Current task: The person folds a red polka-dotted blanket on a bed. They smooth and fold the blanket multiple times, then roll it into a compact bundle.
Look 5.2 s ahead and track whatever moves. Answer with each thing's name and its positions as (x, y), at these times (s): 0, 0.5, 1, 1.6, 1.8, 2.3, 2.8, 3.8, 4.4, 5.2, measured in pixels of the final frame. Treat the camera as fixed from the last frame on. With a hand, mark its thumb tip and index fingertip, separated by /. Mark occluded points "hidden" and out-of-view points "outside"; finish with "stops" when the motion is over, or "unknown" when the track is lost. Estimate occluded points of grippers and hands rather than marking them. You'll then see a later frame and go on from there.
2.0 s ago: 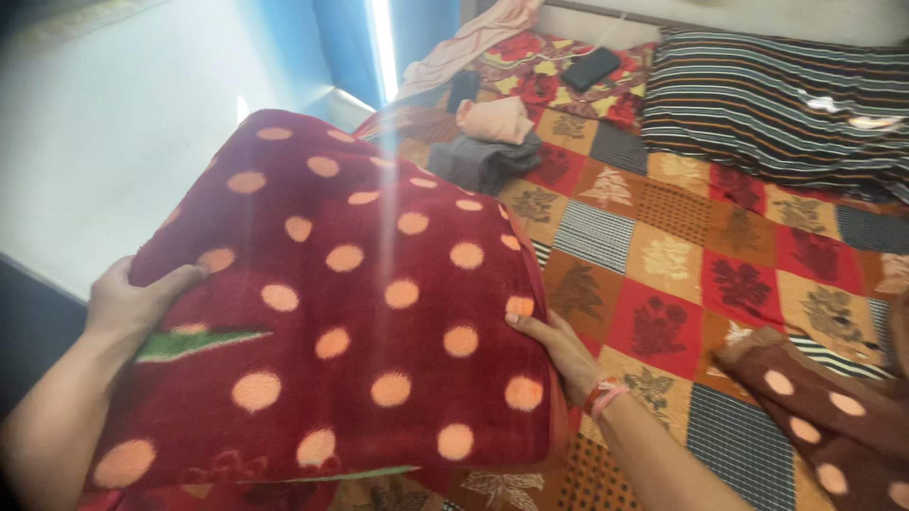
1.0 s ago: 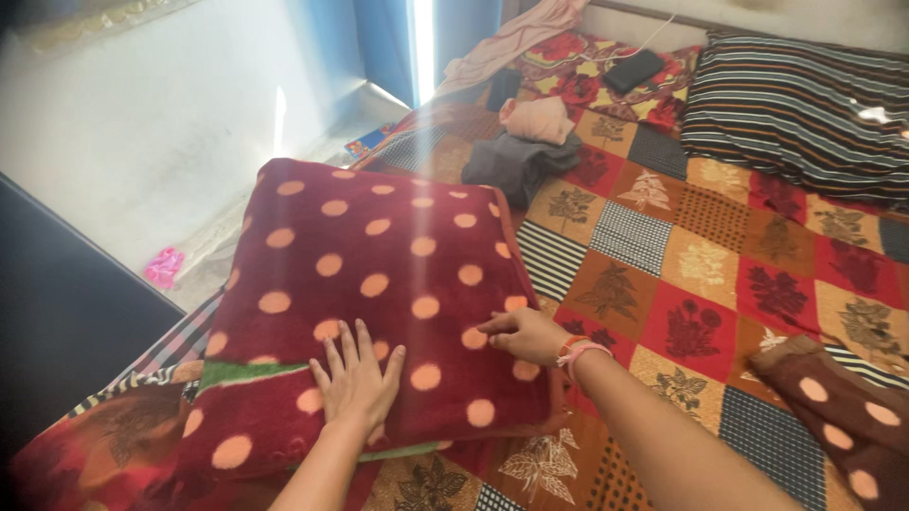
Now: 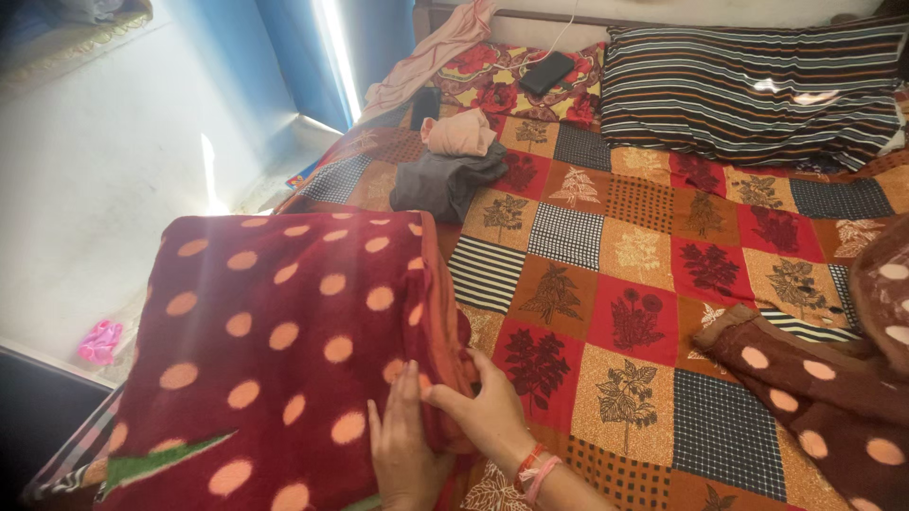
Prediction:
red polka-dotted blanket: (291, 362) (294, 343) (284, 341) (290, 342) (290, 338) (278, 339) (272, 340) (300, 357) (299, 355) (228, 281)
left hand: (459, 431)/(411, 362) (341, 373)/(296, 343) (322, 372)/(279, 342) (283, 367)/(243, 339) (213, 339)/(170, 310) (198, 375)/(150, 349) (323, 401)/(274, 355) (422, 451)/(404, 402) (252, 399)/(246, 382) outside
right hand: (430, 392)/(472, 349) (462, 390)/(499, 374) (438, 446)/(435, 402) (444, 418)/(440, 407) (447, 431)/(443, 424) (454, 355)/(465, 351) (459, 335)/(458, 342) (482, 374)/(465, 381) (466, 362)/(450, 378) (506, 301)/(511, 291)

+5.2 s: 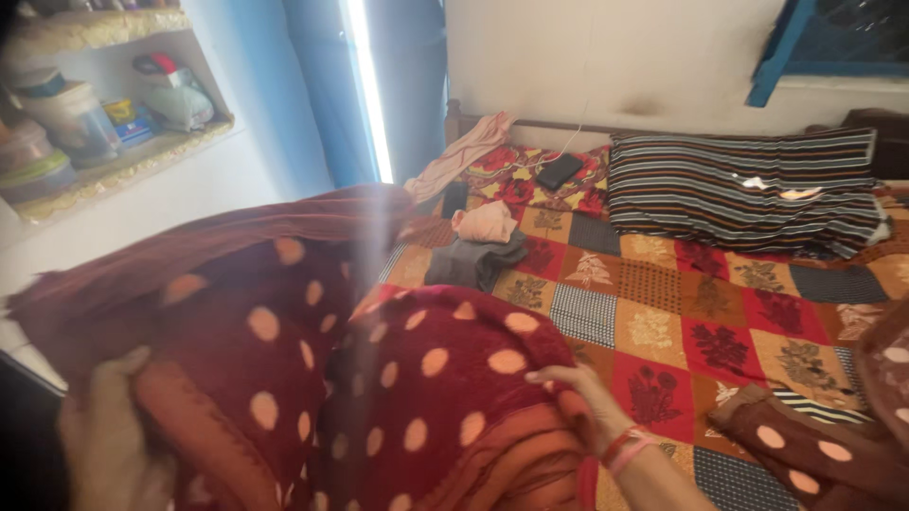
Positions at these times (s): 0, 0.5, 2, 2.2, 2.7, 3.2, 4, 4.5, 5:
red polka-dotted blanket: (334, 369) (458, 462) (591, 484) (580, 479) (605, 468) (589, 452) (551, 414) (563, 406) (531, 405)
right hand: (541, 380)/(543, 370) outside outside outside outside (809, 498)/(810, 510) (739, 487)/(727, 478) (675, 393)/(684, 379) (660, 408)/(655, 393)

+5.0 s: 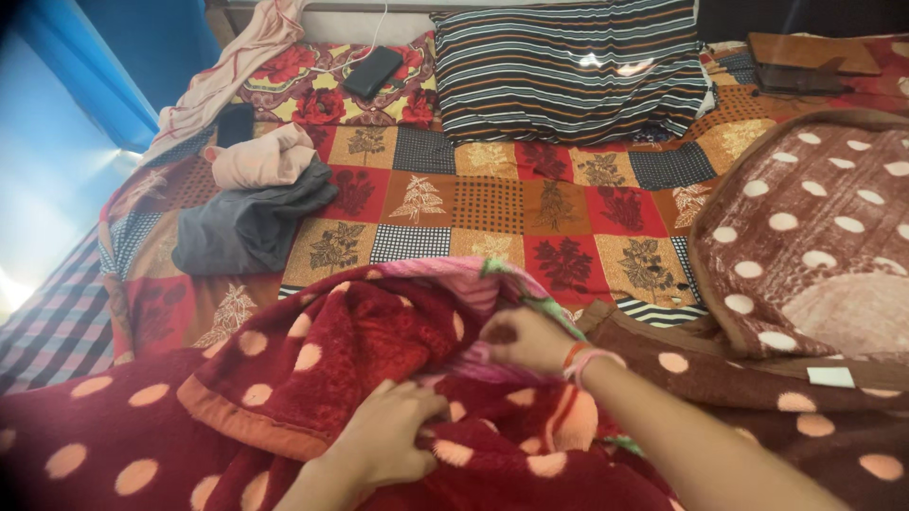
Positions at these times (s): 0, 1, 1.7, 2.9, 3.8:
red polka-dotted blanket: (313, 405) (350, 417) (345, 422) (410, 429) (400, 406)
left hand: (434, 457)/(443, 418) (487, 372)/(477, 349) (447, 344)/(450, 332) (548, 360)/(525, 344) (499, 290)/(486, 278)
right hand: (487, 354)/(485, 332) (550, 325)/(548, 326) (567, 346)/(552, 317) outside (537, 318)/(553, 307)

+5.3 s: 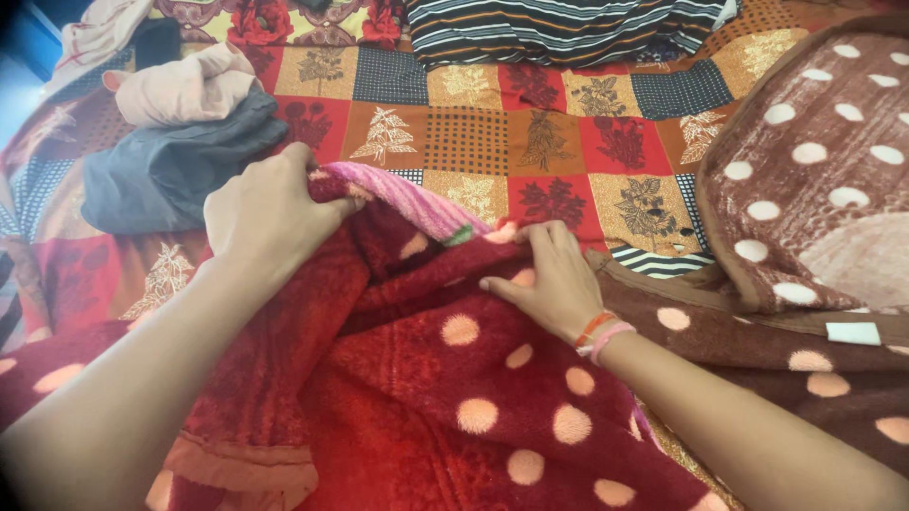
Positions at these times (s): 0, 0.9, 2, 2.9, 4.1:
red polka-dotted blanket: (362, 362) (393, 370) hidden outside outside
left hand: (364, 200)/(309, 176) (397, 240)/(363, 200) outside/(503, 407) outside outside
right hand: (484, 278)/(523, 233) (498, 217)/(508, 186) (702, 377)/(614, 328) outside/(679, 509) outside

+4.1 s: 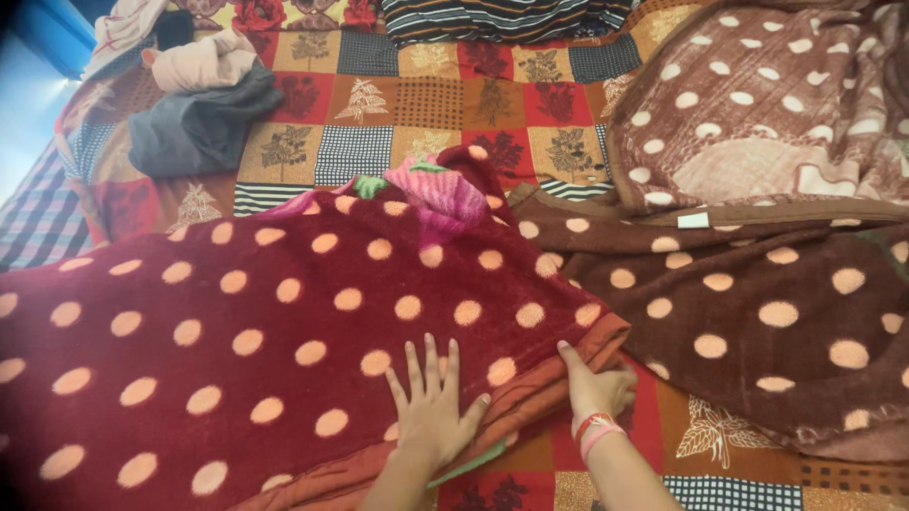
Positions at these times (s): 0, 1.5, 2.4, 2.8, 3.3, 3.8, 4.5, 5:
red polka-dotted blanket: (298, 334) outside outside outside outside outside outside hidden
left hand: (491, 391)/(448, 332) (36, 338)/(11, 308) outside outside outside (160, 196)/(231, 169) outside outside
right hand: (564, 350)/(614, 365) outside outside outside outside/(24, 363) (204, 196)/(201, 181) outside outside

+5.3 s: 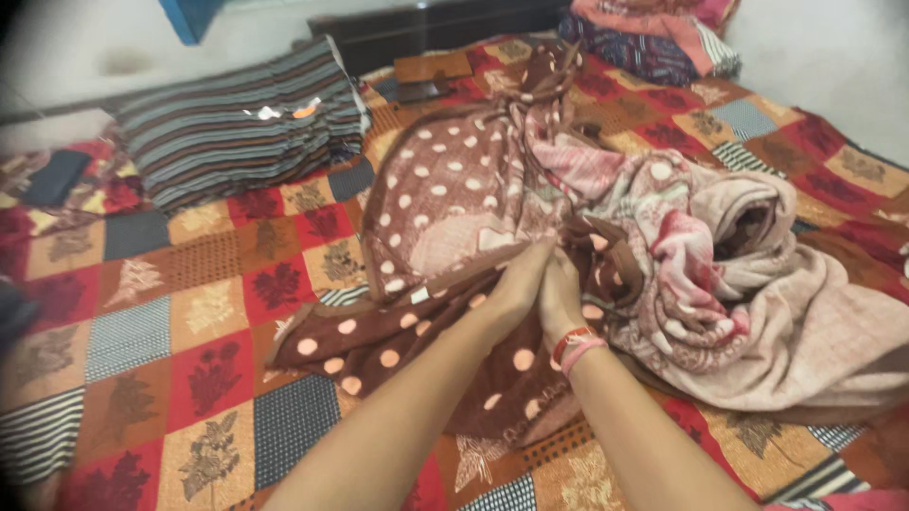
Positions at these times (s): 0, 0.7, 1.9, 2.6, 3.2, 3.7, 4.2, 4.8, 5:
brown and beige polka-dotted blanket: (596, 255) (608, 250) (546, 216) (519, 213) (494, 209) (484, 201) (513, 169) (541, 213) (525, 221)
left hand: (542, 240)/(561, 251) (603, 216)/(586, 213) (548, 71)/(553, 72) (567, 26)/(563, 52) (590, 35)/(589, 46) (519, 83)/(499, 8) (564, 20)/outside (333, 121)/(330, 120) (470, 81)/(474, 74)
right hand: (548, 243)/(531, 245) (641, 272)/(715, 282) (688, 113)/(693, 129) (657, 160)/(632, 148) (718, 58)/(648, 78) (686, 45)/(668, 52) outside outside outside

